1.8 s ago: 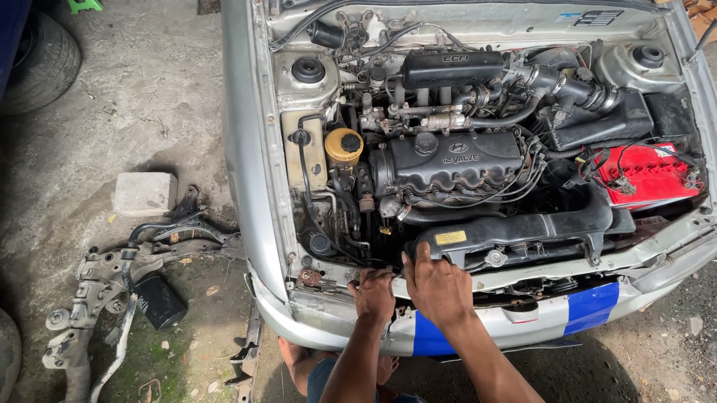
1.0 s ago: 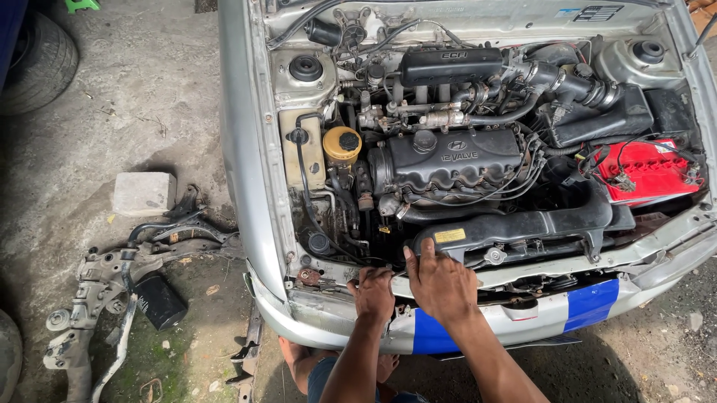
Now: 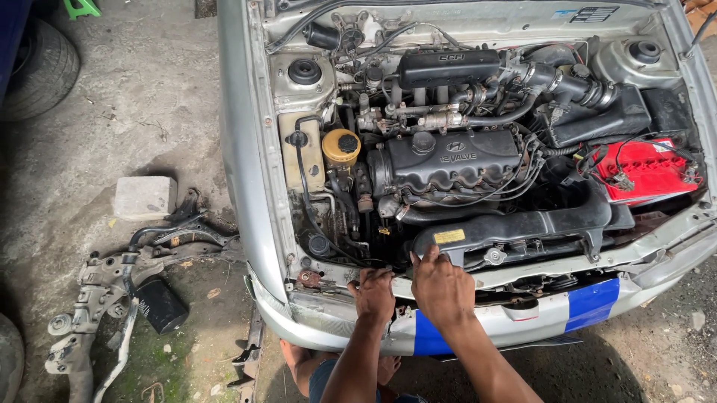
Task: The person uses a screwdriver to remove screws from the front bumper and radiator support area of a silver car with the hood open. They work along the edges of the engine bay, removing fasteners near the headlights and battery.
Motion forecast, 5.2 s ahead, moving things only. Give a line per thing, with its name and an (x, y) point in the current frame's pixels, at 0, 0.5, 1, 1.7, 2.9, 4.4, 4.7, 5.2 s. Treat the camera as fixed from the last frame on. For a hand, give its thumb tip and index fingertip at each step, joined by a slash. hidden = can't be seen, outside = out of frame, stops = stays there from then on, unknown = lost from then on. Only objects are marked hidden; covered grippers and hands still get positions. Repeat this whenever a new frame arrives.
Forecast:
dark-handled screwdriver: (404, 273) (403, 273) (404, 274) (401, 275) (407, 274) (513, 276) (511, 276) (495, 277)
left hand: (391, 280)/(394, 277) (392, 280)/(394, 277) (391, 278)/(394, 276) (390, 280)/(395, 277) (395, 284)/(397, 275) (471, 288)/(463, 278) stops
right hand: (416, 261)/(432, 260) (408, 269)/(425, 261) (409, 270)/(427, 261) (403, 252)/(430, 256) (414, 263)/(432, 269) (514, 278)/(519, 282) (513, 275)/(521, 278) (502, 277)/(510, 278)

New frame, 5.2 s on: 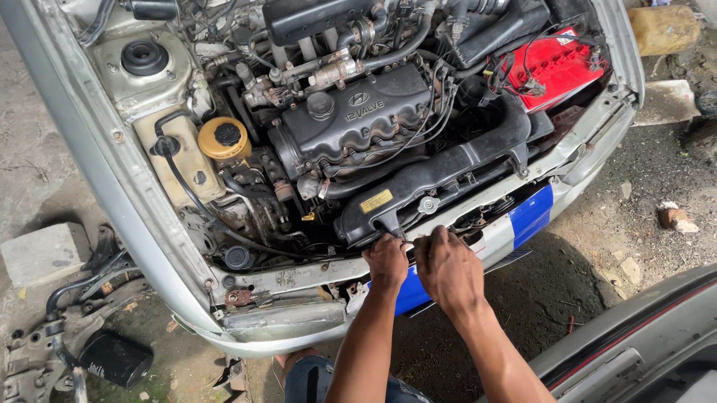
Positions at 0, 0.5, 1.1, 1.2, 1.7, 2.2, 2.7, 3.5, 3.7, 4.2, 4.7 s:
right hand: (419, 245)/(430, 241) (419, 230)/(428, 236) (422, 237)/(435, 232) (420, 236)/(427, 241) (415, 227)/(431, 242) (420, 243)/(430, 245) (432, 217)/(435, 252) (419, 235)/(439, 240) stops

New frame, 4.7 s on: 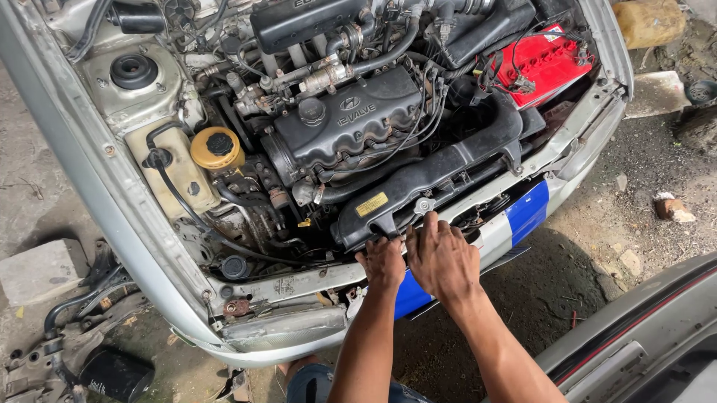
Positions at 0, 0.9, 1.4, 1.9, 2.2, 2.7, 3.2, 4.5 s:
dark-handled screwdriver: (407, 241) (411, 240) (419, 238) (414, 239) (452, 249) (601, 231) (646, 149) (616, 131)
left hand: (397, 248)/(401, 242) (397, 247)/(402, 243) (396, 247)/(401, 242) (398, 245)/(404, 236) (406, 257)/(405, 261) (509, 245)/(506, 231) (561, 182)/(547, 171) (548, 167)/(541, 165)
right hand: (411, 235)/(424, 234) (413, 228)/(431, 235) (425, 225)/(435, 242) (414, 233)/(428, 245) (447, 250)/(463, 253) (620, 219)/(614, 222) (653, 151)/(650, 152) (622, 124)/(625, 133)

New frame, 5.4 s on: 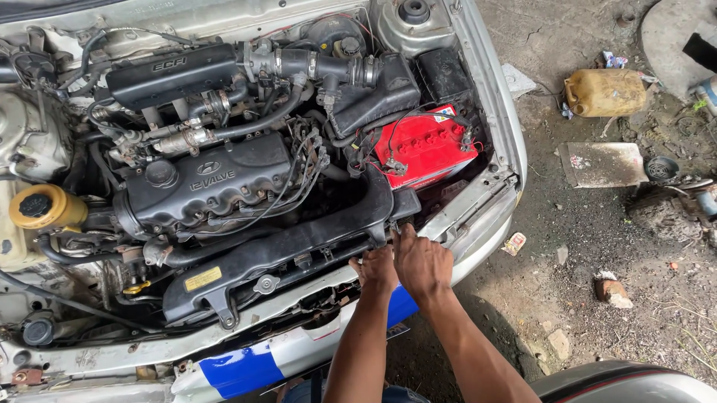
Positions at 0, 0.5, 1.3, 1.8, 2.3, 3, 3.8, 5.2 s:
left hand: (384, 264)/(386, 261) (386, 262)/(391, 256) stops
right hand: (404, 242)/(408, 246) (400, 250)/(408, 245) (396, 243)/(411, 241) (406, 242)/(415, 240) (408, 239)/(418, 249) (407, 246)/(413, 246) (406, 241)/(414, 240) (415, 234)/(427, 249)

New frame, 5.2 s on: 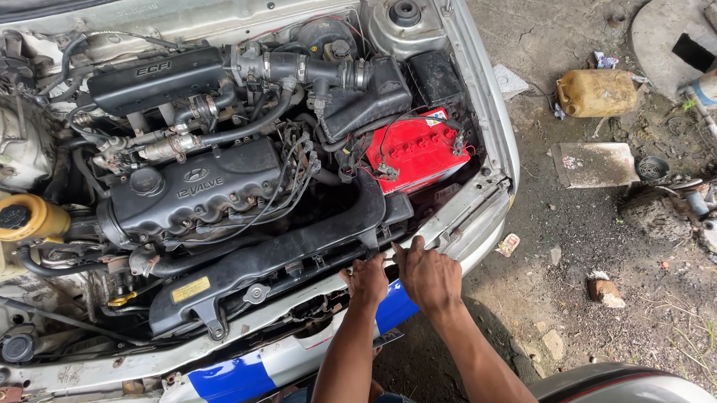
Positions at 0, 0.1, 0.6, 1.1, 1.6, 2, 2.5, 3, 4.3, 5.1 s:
dark-handled screwdriver: (394, 259) (393, 257) (395, 258) (391, 256) (390, 254) (395, 254) (390, 262) (447, 260) (574, 134) (561, 121)
left hand: (381, 265)/(384, 258) (381, 264)/(384, 258) (381, 264)/(384, 258) (380, 265)/(385, 259) (382, 263)/(387, 256) (380, 263)/(384, 257) (377, 265)/(381, 255) (407, 268)/(404, 268) (546, 164)/(519, 142) (499, 169)/(497, 164)
right hand: (405, 245)/(417, 259) (398, 251)/(415, 252) (404, 255)/(412, 253) (391, 256)/(409, 258) (393, 257)/(405, 262) (396, 252)/(414, 257) (393, 258)/(417, 247) (455, 252)/(461, 269) (583, 136)/(582, 134) (566, 117)/(572, 119)

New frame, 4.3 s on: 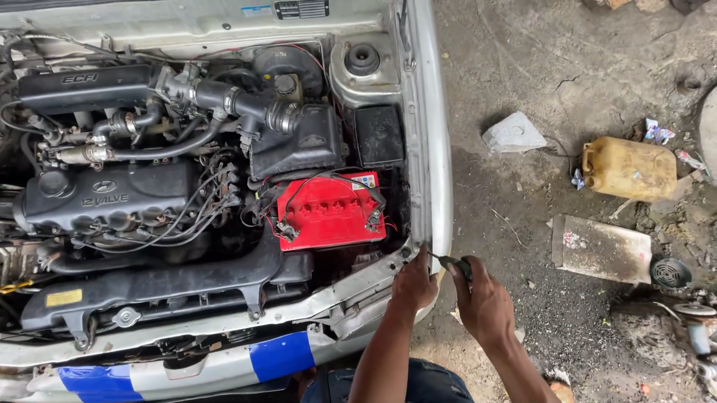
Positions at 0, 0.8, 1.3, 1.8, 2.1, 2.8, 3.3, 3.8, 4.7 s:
dark-handled screwdriver: (450, 263) (432, 247) (438, 245) (434, 247) (434, 246) (431, 244) (436, 242) stops
left hand: (437, 276)/(422, 240) (416, 253)/(419, 246) (418, 249)/(416, 256) (411, 238)/(417, 242) (410, 238)/(419, 242) (405, 241)/(418, 240) (416, 237)/(425, 236) (415, 239)/(426, 236) (417, 236)/(417, 244)
right hand: (453, 271)/(463, 265) (433, 247)/(452, 246) (437, 245)/(456, 255) (430, 243)/(459, 232) (429, 241)/(449, 258) (426, 247)/(442, 247) (431, 245)/(450, 243) (435, 247)/(450, 238) (433, 245)/(449, 252)

